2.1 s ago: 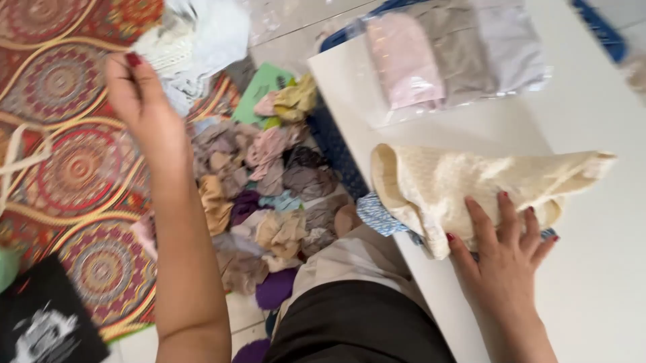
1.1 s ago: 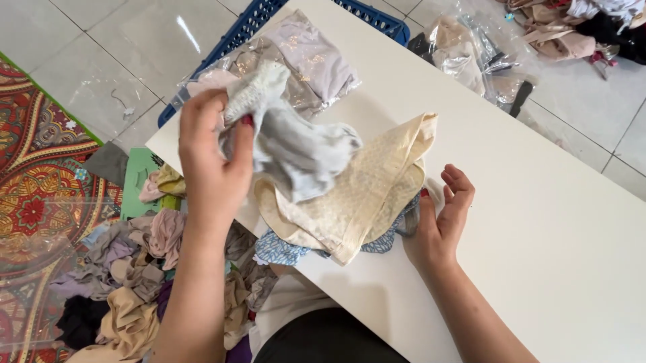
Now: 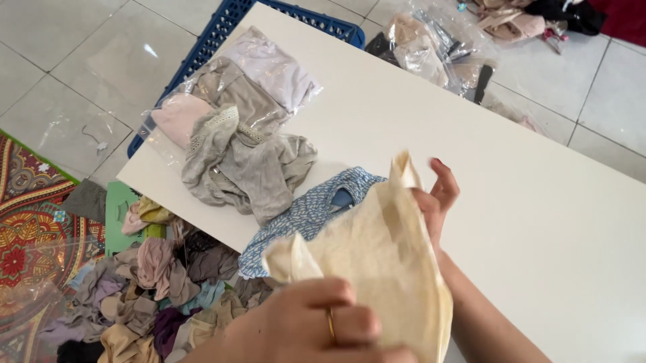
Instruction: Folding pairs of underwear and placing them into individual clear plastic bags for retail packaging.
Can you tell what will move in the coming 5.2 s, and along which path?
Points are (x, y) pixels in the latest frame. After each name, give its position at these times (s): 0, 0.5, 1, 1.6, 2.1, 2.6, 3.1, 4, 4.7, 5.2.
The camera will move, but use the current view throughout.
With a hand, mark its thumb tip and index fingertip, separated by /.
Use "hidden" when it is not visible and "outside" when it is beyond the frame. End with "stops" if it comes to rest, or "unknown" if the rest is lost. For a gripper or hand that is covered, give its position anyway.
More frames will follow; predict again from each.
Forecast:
cream underwear: (373, 262) (499, 242) (588, 266) (508, 220) (468, 203) (460, 227) (466, 207) (458, 205) (463, 209) (461, 212)
blue patterned underwear: (308, 214) (308, 214) (308, 214) (288, 213) (286, 192) (303, 192) stops
left hand: (392, 348)/(397, 353) (383, 233)/(393, 217) (455, 182)/(456, 163) (352, 190)/(353, 160) (356, 168)/(348, 138) (450, 181)/(460, 150) (430, 210)/(435, 178) (361, 239)/(373, 236) (387, 249)/(398, 238) (396, 229)/(399, 211)
right hand: (388, 202)/(401, 198) (604, 268)/(614, 252) unknown

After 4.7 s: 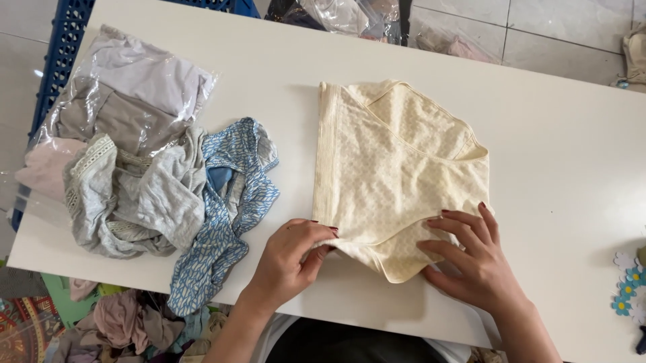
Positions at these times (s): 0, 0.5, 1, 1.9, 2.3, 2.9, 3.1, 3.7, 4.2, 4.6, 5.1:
cream underwear: (399, 179) (398, 183) (401, 186) (406, 189) (411, 199) (398, 201) (402, 204) (389, 172) (391, 158) stops
left hand: (328, 249)/(333, 238) (332, 225)/(330, 206) (342, 214)/(336, 182) (361, 119)/(359, 113) (368, 161)/(373, 161) (362, 193)/(360, 189) (364, 189)/(363, 181) (331, 161)/(314, 142) (322, 161)/(309, 166) stops
right hand: (423, 269)/(423, 250) (456, 232)/(460, 235) (448, 252)/(457, 244) (329, 288)/(324, 238) (331, 285)/(325, 236) (380, 221)/(380, 185) (379, 206)/(389, 169) (356, 179)/(361, 129) (367, 155)/(361, 111) (368, 140)/(365, 105) (360, 147)/(366, 109)

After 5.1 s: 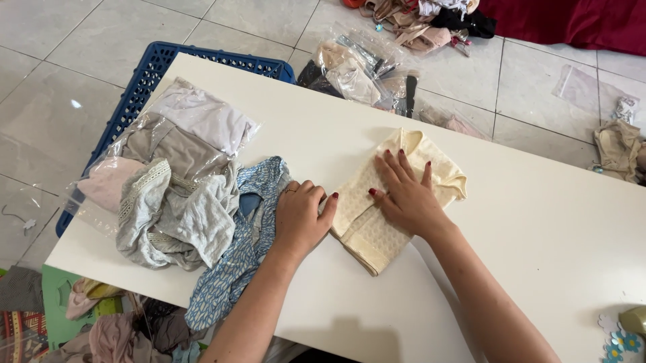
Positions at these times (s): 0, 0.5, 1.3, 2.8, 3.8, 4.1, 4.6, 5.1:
left hand: (337, 196)/(323, 204) (339, 196)/(323, 207) (341, 202)/(324, 211) (338, 229)/(350, 225) (349, 241)/(366, 228) (359, 237)/(365, 224) (366, 226)/(360, 215) (358, 220)/(354, 197)
right hand: (371, 190)/(377, 158) (373, 191)/(380, 163) (371, 194)/(379, 166) (368, 276)/(374, 232) (389, 298)/(393, 239) (404, 281)/(402, 245) (417, 241)/(424, 218) (411, 230)/(425, 202)

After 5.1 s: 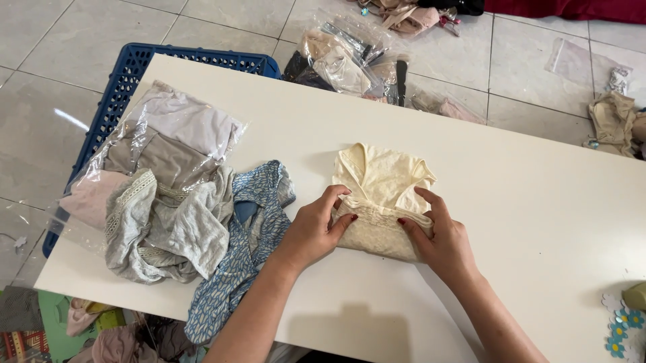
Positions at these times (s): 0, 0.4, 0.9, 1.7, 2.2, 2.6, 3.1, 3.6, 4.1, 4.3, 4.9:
cream underwear: (384, 202) (382, 202) (381, 200) (390, 195) (389, 212) (389, 219) stops
left hand: (352, 217)/(347, 193) (353, 217)/(350, 198) (353, 233)/(354, 224) (349, 221)/(359, 214) (353, 214)/(354, 206) (362, 225)/(353, 200) (357, 221)/(349, 192) (353, 211)/(346, 194) (349, 216)/(352, 194) (347, 211)/(349, 190) (362, 214)/(364, 189)
right hand: (406, 223)/(419, 193) (397, 218)/(414, 187) (387, 268)/(394, 227) (414, 233)/(410, 225) (425, 229)/(426, 220) (427, 229)/(437, 210) (418, 227)/(437, 205) (416, 226)/(428, 206) (417, 234)/(426, 207) (421, 230)/(429, 205) (399, 236)/(419, 201)

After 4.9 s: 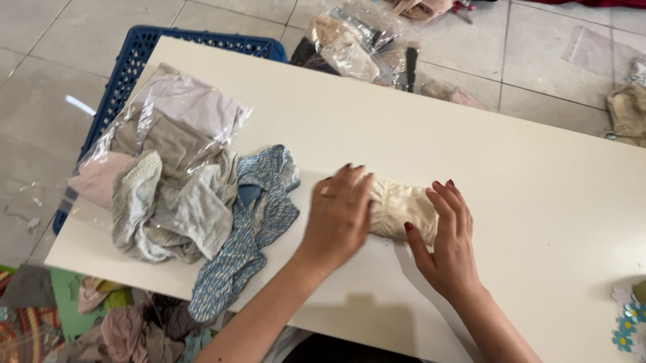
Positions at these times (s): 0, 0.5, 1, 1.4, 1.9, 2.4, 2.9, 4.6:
cream underwear: (394, 210) (383, 203) (405, 191) (410, 186) (410, 186) (438, 184) (453, 180) (450, 193)
grey lace-trimmed underwear: (174, 207) (174, 207) (166, 207) (181, 201) (234, 188) (249, 170) stops
blue patterned underwear: (246, 227) (246, 227) (258, 211) (270, 209) (322, 197) stops
left hand: (370, 201)/(372, 175) (369, 223)/(376, 183) (252, 208)/(213, 180) (262, 204)/(232, 177) (328, 184)/(314, 150) (413, 198)/(426, 164) (417, 209)/(436, 171) (416, 221)/(436, 186)
right hand: (408, 223)/(428, 188) (381, 232)/(392, 194) (404, 219)/(422, 187) (408, 213)/(426, 183) (404, 216)/(422, 184) (416, 211)/(437, 175) (427, 320)/(439, 279) outside

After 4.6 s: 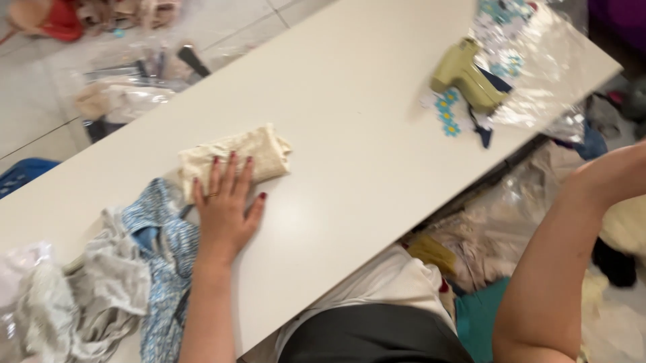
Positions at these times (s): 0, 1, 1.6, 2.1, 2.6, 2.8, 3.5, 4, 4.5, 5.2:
cream underwear: (236, 161) (263, 166) (263, 166) (266, 180) (311, 137) (324, 130) (328, 127) (318, 129) (318, 130) (307, 121)
empty clear zip bag: hidden (279, 147) (204, 133) (170, 151) (151, 151) (158, 147) (176, 159) (183, 158) (181, 154) (181, 151)
left hand: (262, 195)/(250, 157) (236, 180)/(200, 159) (159, 184)/(121, 178) (120, 202)/(51, 184) (235, 179)/(208, 144) (251, 177)/(229, 148) (267, 177)/(249, 154) (275, 178)/(255, 159) (272, 176)/(244, 160) (230, 177)/(228, 154)
right hand: outside (251, 199)/(247, 202) (283, 142)/(277, 145) (275, 199)/(280, 156) (311, 147)/(316, 102) (322, 137)/(337, 88) (321, 131)/(342, 91) (307, 130)/(327, 90) (308, 128)/(323, 87) (305, 110)/(303, 68)

